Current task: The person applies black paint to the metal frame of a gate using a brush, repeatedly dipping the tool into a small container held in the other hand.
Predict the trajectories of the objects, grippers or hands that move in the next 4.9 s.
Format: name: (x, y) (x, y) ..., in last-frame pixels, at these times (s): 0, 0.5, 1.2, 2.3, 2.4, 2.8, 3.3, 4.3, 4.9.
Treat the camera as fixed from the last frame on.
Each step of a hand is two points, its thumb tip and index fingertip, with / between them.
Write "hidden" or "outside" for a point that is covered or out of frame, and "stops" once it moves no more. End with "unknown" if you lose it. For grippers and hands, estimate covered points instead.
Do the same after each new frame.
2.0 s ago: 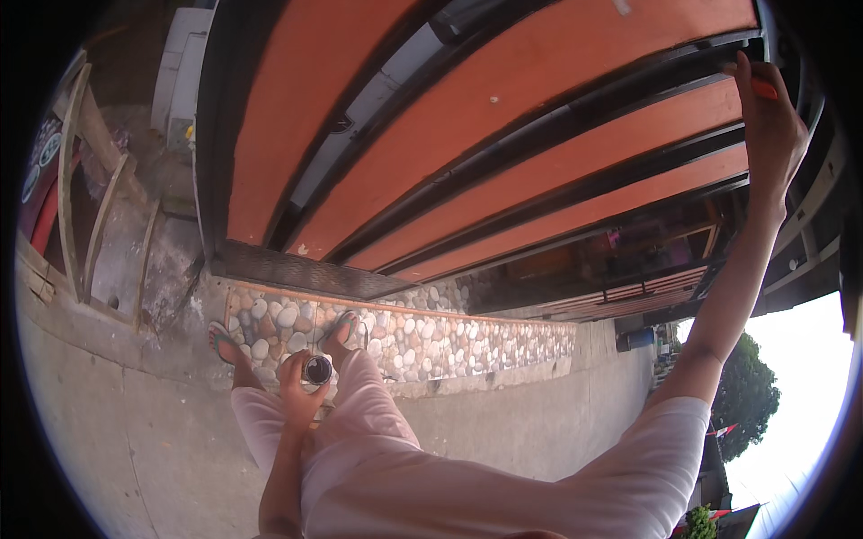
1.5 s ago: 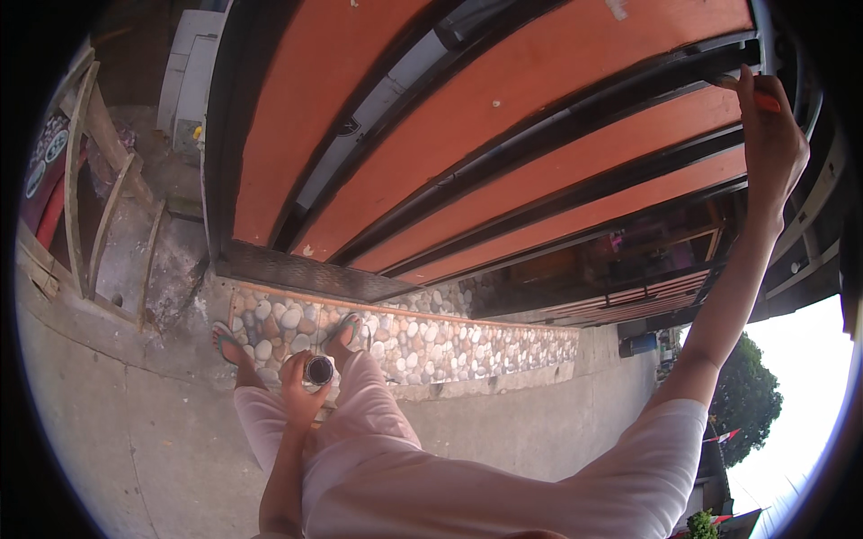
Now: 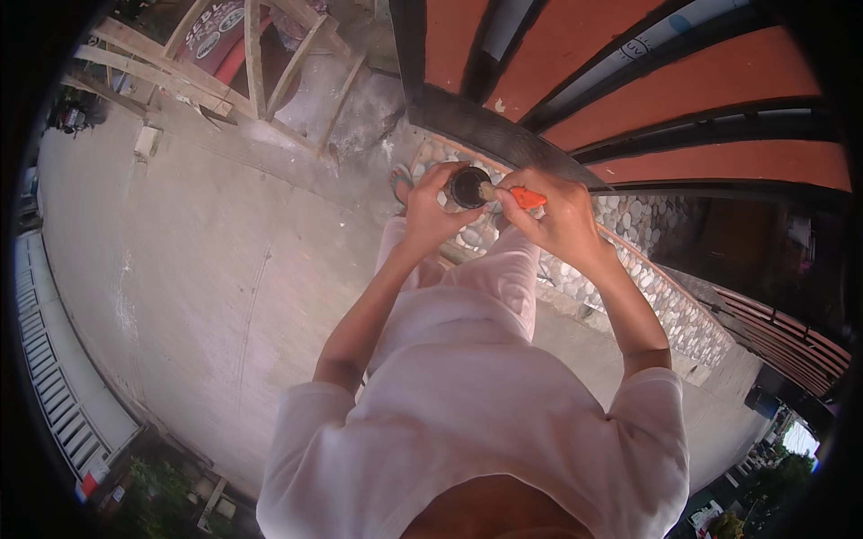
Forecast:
paintbrush with orange handle: (502, 194) (593, 202) (658, 161) hidden hidden hidden hidden hidden hidden
small yellow can of black paint: (469, 187) (519, 185) (554, 116) (553, 62) (551, 65) (532, 90) (532, 97) (531, 102) (534, 106)
left hand: (483, 207)/(469, 164) (536, 208)/(512, 155) (559, 150)/(564, 95) (561, 93)/(564, 49) (557, 93)/(560, 48) (540, 120)/(540, 74) (538, 127)/(540, 80) (537, 135)/(542, 86) (537, 136)/(540, 90)
right hand: (499, 195)/(510, 188) (590, 206)/(601, 200) (679, 212)/(676, 181) unknown

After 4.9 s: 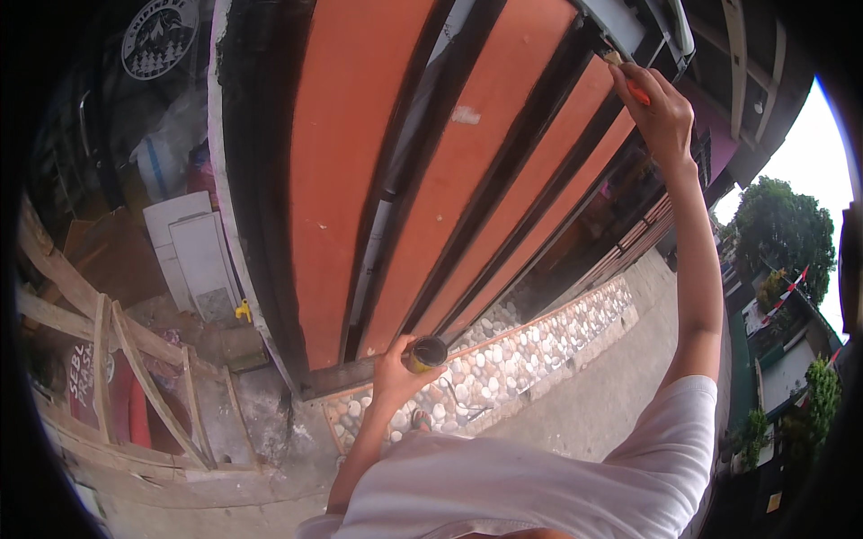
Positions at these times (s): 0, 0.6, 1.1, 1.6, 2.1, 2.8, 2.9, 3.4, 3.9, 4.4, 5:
paintbrush with orange handle: (620, 69) (618, 55) (614, 42) (619, 30) (611, 32) (607, 63) (605, 57) (587, 89) (607, 75) (606, 88) (607, 100)
right hand: (612, 70)/(624, 65) (605, 58)/(620, 54) (601, 38)/(615, 35) (615, 23)/(624, 20) (605, 28)/(615, 23) (591, 64)/(602, 57) (589, 59)/(600, 51) (576, 89)/(585, 82) (593, 78)/(603, 72) (595, 91)/(605, 85) (600, 107)/(608, 97)

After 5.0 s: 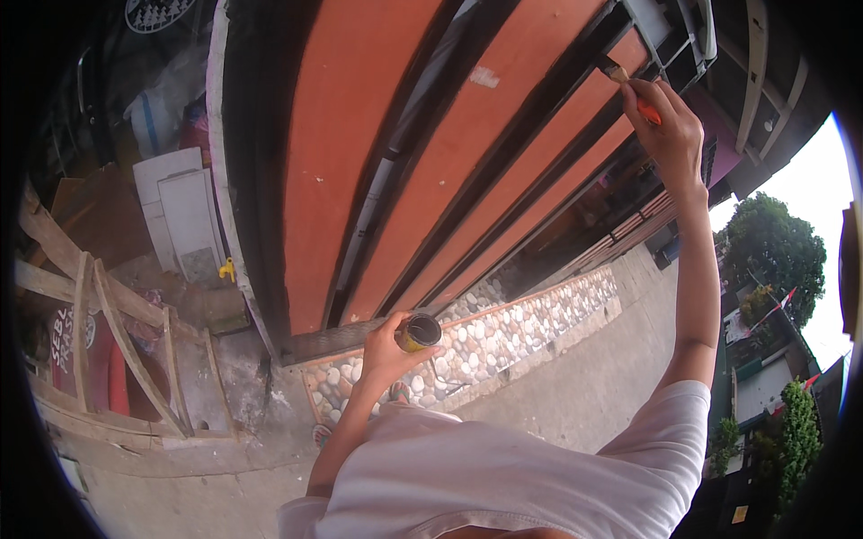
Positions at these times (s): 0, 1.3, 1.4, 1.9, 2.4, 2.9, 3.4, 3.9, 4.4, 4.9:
paintbrush with orange handle: (628, 85) (656, 84) (643, 89) (611, 122) (590, 99) (632, 58) (601, 99) (602, 100) (655, 52) (651, 45)
right hand: (620, 90)/(630, 82) (659, 105)/(657, 87) (649, 114)/(649, 95) (618, 139)/(616, 120) (597, 88)/(601, 83) (633, 58)/(642, 53) (597, 100)/(603, 92) (596, 101)/(604, 95) (645, 51)/(656, 47) (647, 41)/(656, 38)

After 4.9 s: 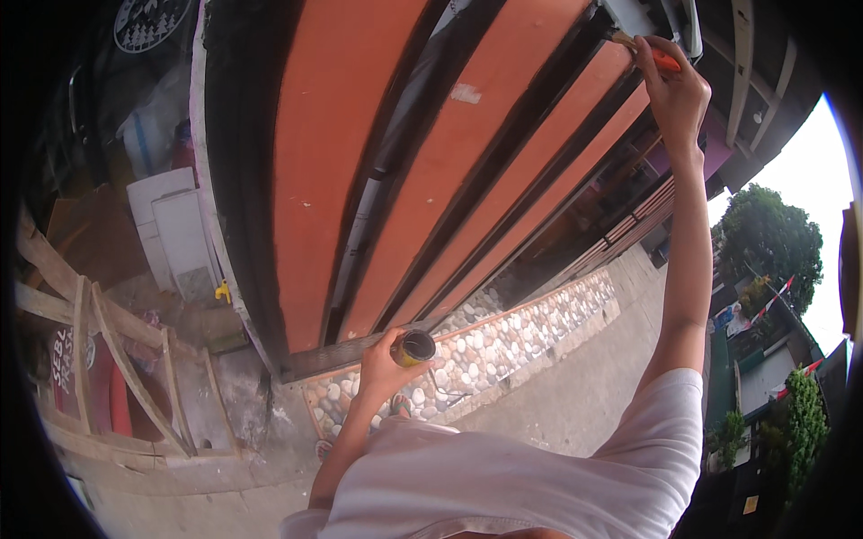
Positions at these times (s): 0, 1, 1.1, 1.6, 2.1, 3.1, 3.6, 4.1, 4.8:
paintbrush with orange handle: (638, 49) (550, 180) (535, 193) (521, 203) (583, 240) (546, 298) (519, 292) (536, 301) (548, 285)
small yellow can of black paint: (414, 349) (409, 351) (410, 353) (401, 360) (390, 357) (474, 303) (459, 311) (486, 314) (497, 307)
left hand: (433, 364)/(408, 334) (425, 365)/(401, 336) (427, 368)/(404, 337) (419, 374)/(396, 344) (407, 371)/(384, 343) (484, 321)/(471, 286) (467, 329)/(456, 293) (499, 325)/(475, 302) (510, 314)/(487, 297)
right hand: (633, 45)/(642, 41) (553, 182)/(560, 175) (539, 195)/(546, 186) (526, 205)/(532, 197) (592, 234)/(589, 236) (573, 288)/(560, 295) (517, 291)/(522, 291) (531, 301)/(537, 298) (548, 291)/(549, 282)

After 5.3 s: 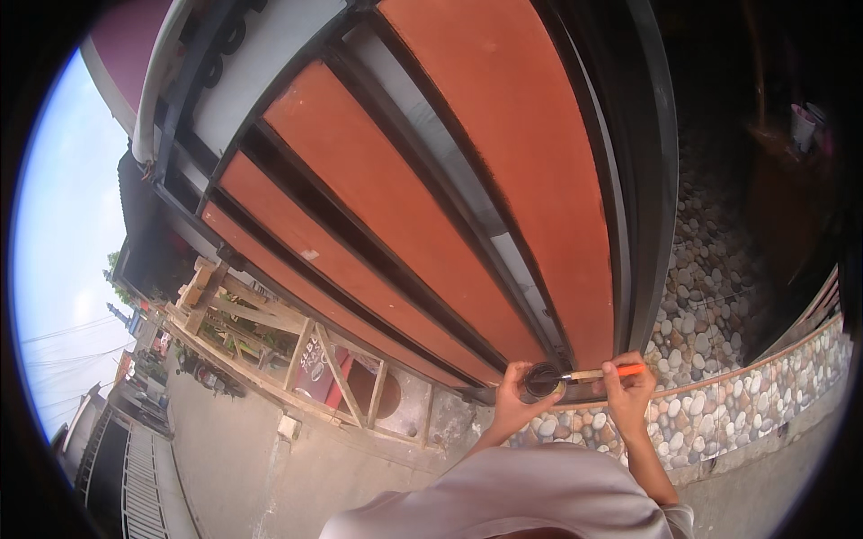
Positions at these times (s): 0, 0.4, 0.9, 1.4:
paintbrush with orange handle: (593, 375) (566, 363) (582, 351) (566, 356)
small yellow can of black paint: (542, 381) (526, 364) stops
left hand: (556, 395)/(534, 366) (539, 380)/(516, 349) (538, 380)/(516, 344) (539, 374)/(519, 339)
right hand: (603, 366)/(608, 369) (583, 358)/(590, 360) (619, 333)/(612, 343) (582, 342)/(585, 346)

